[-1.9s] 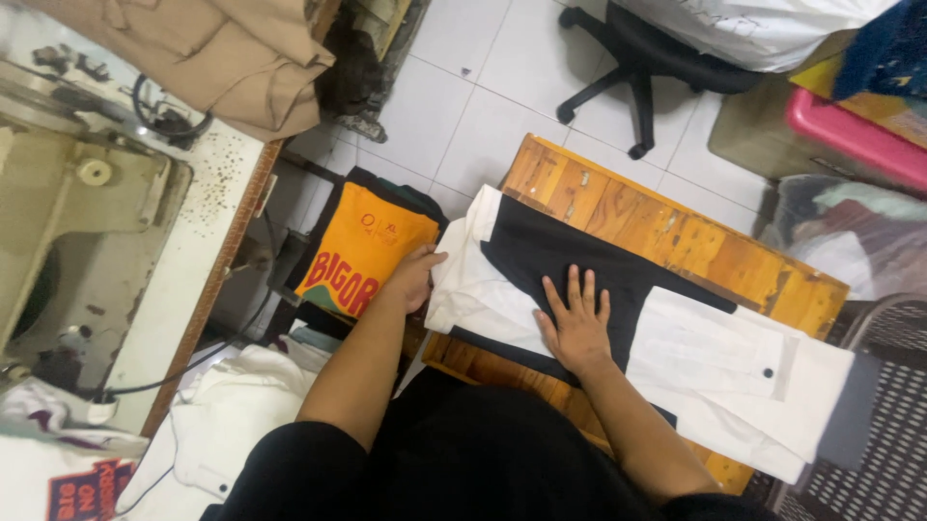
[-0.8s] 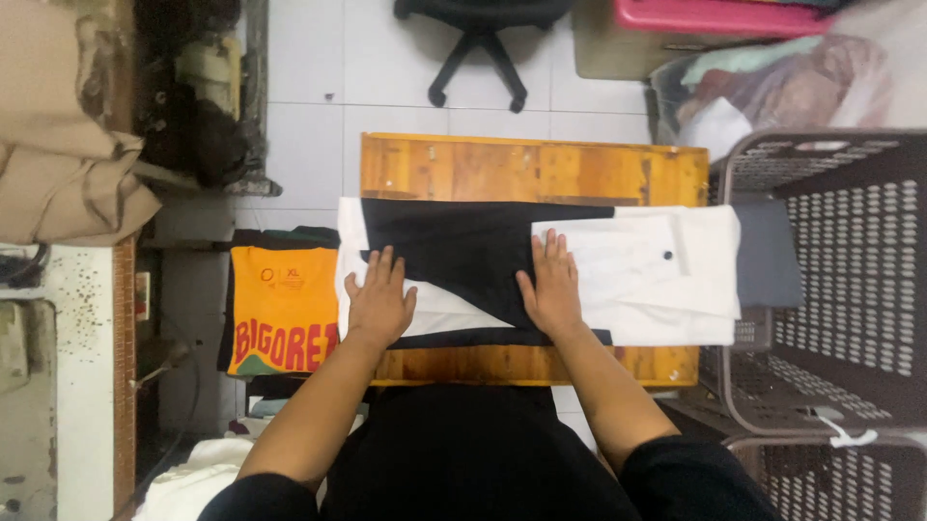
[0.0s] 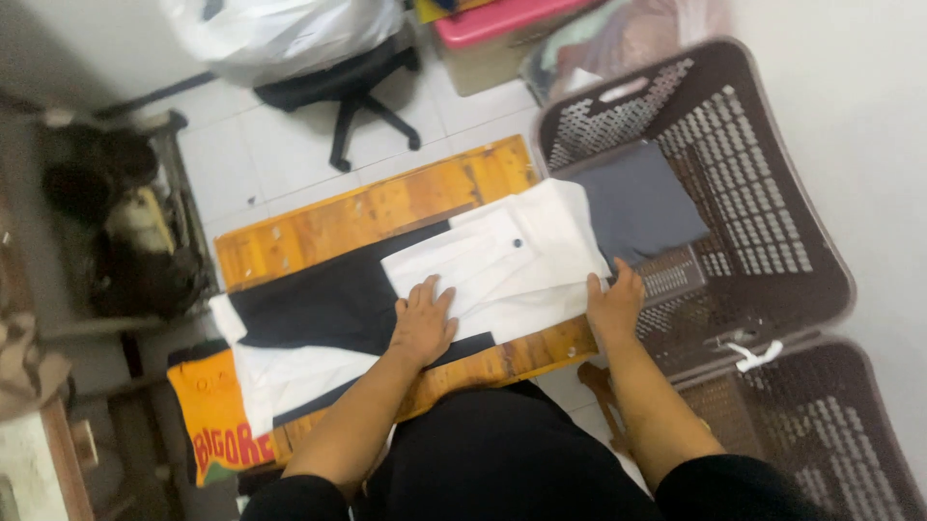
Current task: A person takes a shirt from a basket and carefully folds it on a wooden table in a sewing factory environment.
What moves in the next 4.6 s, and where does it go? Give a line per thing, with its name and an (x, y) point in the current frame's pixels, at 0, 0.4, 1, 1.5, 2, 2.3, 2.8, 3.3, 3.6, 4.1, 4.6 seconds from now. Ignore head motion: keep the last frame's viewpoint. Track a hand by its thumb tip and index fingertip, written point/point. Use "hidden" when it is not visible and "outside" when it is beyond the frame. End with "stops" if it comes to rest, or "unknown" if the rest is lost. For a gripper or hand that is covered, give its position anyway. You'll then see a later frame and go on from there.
black and white collared shirt: (413, 297) (443, 283) (486, 264) (508, 265) (508, 273) (486, 275) (439, 263) (425, 273) (414, 276) (409, 281) (410, 272)
left hand: (454, 319)/(452, 291) (533, 275)/(524, 253) (574, 196)/(577, 181) (566, 181)/(566, 169) (581, 192)/(586, 186) (563, 196)/(571, 180) (570, 210)/(548, 202) (544, 196)/(531, 191) (503, 212)/(506, 195) (480, 234)/(493, 222) (484, 248)/(511, 228)
right hand: (593, 275)/(619, 262) (624, 255)/(616, 273) (623, 249)/(642, 262) (629, 260)/(662, 261) (623, 261)/(640, 244) (606, 271)/(609, 252) (596, 285)/(581, 257) (551, 312)/(536, 282) (538, 331)/(527, 295) (494, 265)/(509, 260) (497, 269)/(502, 269)

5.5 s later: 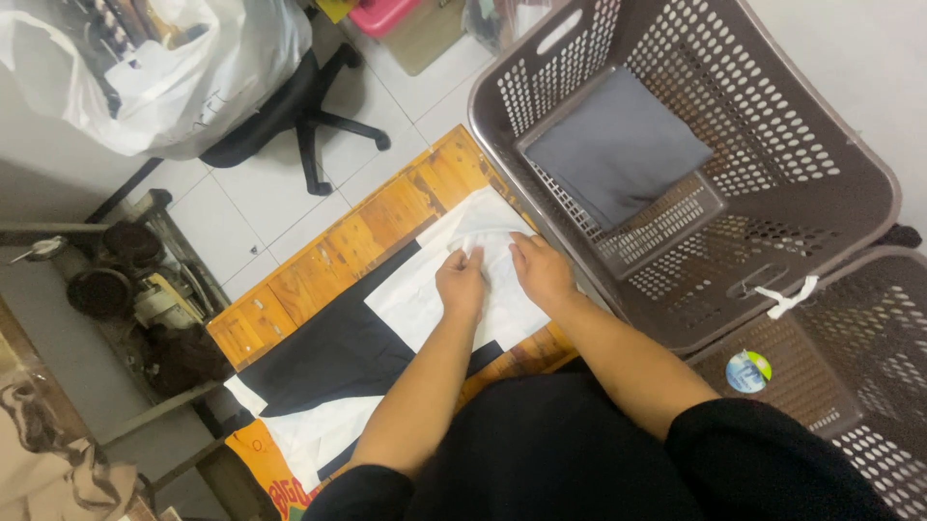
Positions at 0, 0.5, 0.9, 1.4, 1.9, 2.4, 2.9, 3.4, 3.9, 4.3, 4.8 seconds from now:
left hand: (477, 257)/(477, 255) (501, 250)/(491, 236) (496, 240)/(490, 250) (487, 255)/(480, 260) (485, 274)/(471, 272) (447, 270)/(431, 243) (452, 270)/(453, 261) (482, 283)/(469, 258) (450, 237)/(444, 235) (462, 263)/(428, 246) (510, 298)/(477, 249)
right hand: (512, 247)/(512, 238) (510, 242)/(511, 239) (516, 236)/(514, 239) (530, 268)/(524, 268) (520, 282)/(517, 284) (501, 275)/(497, 271) (499, 287)/(498, 270) (525, 251)/(520, 224) (509, 249)/(526, 239) (512, 253)/(526, 235) (503, 260)/(519, 236)

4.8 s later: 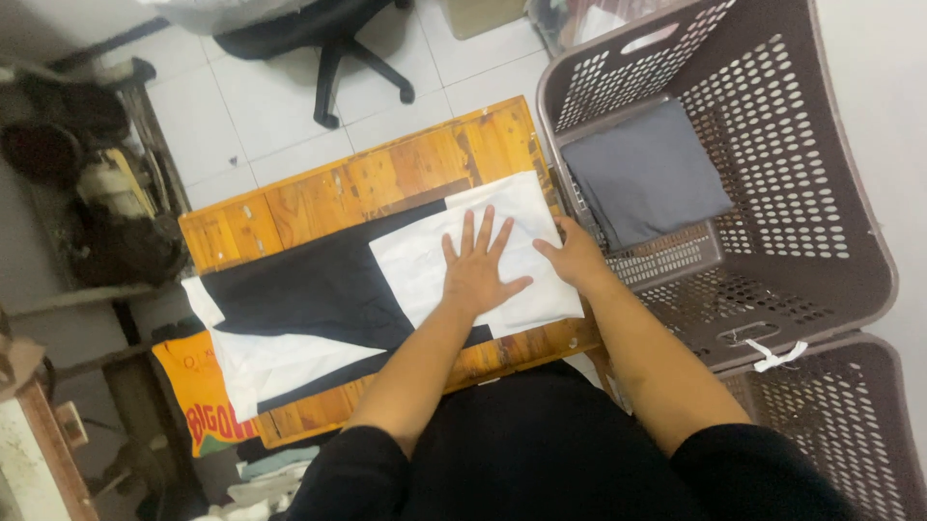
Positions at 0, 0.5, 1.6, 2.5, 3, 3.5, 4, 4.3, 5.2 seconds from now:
black and white collared shirt: (388, 287) (379, 288) (325, 324) (395, 295) (400, 278) (404, 279) (403, 276) (364, 291) (358, 286)
left hand: (533, 279)/(511, 221) (528, 295)/(502, 206) (444, 252)/(434, 254) (520, 258)/(506, 234) (439, 265)/(421, 244) (447, 266)/(429, 246) (449, 255)/(427, 247) (403, 270)/(388, 260) (441, 255)/(431, 217)
right hand: (533, 240)/(551, 222) (525, 246)/(540, 226) (423, 314)/(437, 268) (520, 242)/(515, 252) (506, 252)/(536, 229) (511, 255)/(527, 240) (520, 239)/(522, 233) (478, 259)/(498, 246) (452, 266)/(459, 220)

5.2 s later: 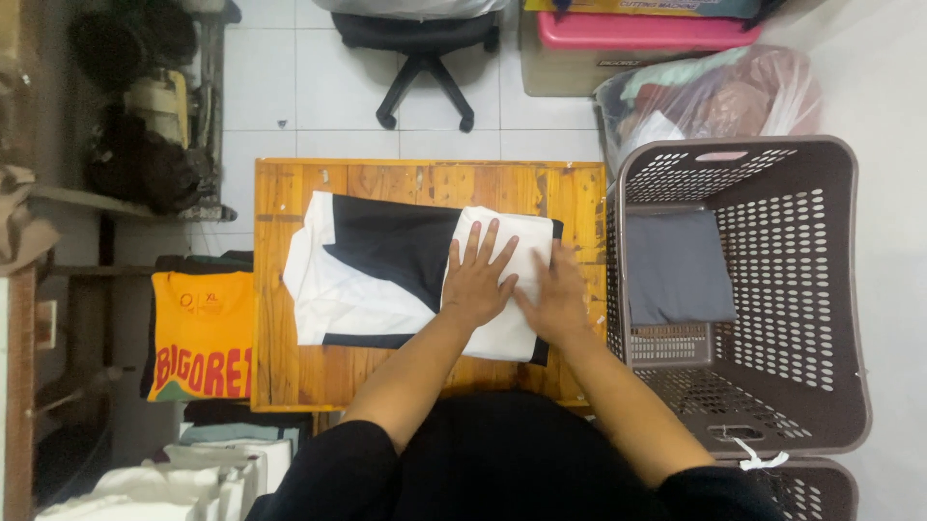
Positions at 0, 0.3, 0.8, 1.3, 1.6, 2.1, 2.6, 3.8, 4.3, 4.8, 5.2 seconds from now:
black and white collared shirt: (426, 278) (424, 278) (425, 281) (431, 281) (430, 286) (360, 286) (336, 274) (305, 251) (311, 245) (310, 258) (343, 275)
left hand: (517, 274)/(516, 239) (510, 271)/(505, 234) (511, 288)/(497, 234) (467, 322)/(461, 278) (469, 325)/(460, 288) (414, 314)/(406, 277) (299, 278)/(315, 244) (303, 242)/(305, 214) (288, 236)/(284, 221) (191, 209)/(258, 230) (285, 292)/(272, 299)
right hand: (516, 288)/(535, 250) (505, 292)/(518, 251) (511, 361)/(523, 291) (527, 279)/(541, 278) (516, 281)/(534, 277) (384, 277)/(420, 252) (389, 260)/(423, 253) (315, 259)/(348, 252) (331, 250)/(360, 226) (331, 323)/(294, 298) (411, 286)/(435, 280)

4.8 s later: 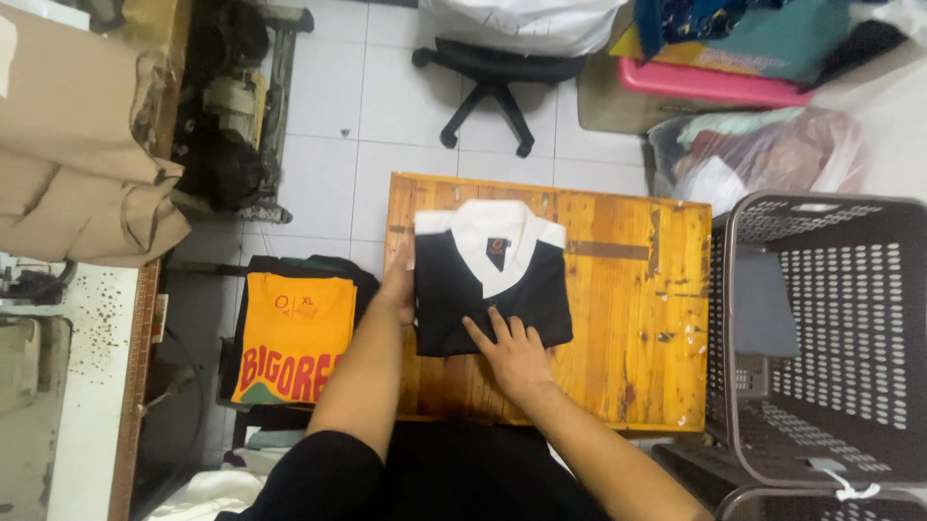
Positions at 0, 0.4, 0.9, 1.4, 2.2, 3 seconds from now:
black and white collared shirt: (491, 282) (484, 297) (484, 306) (490, 315) (482, 308) (499, 337)
left hand: (407, 230)/(437, 252) (436, 311)/(413, 316) (422, 349)/(417, 349) (474, 328)/(457, 297) (428, 310)/(401, 281) (456, 351)/(438, 345)
right hand: (493, 345)/(467, 319) (549, 312)/(563, 308) (548, 330)/(550, 318) (515, 320)/(527, 288) (527, 303)/(556, 271) (529, 340)/(534, 314)

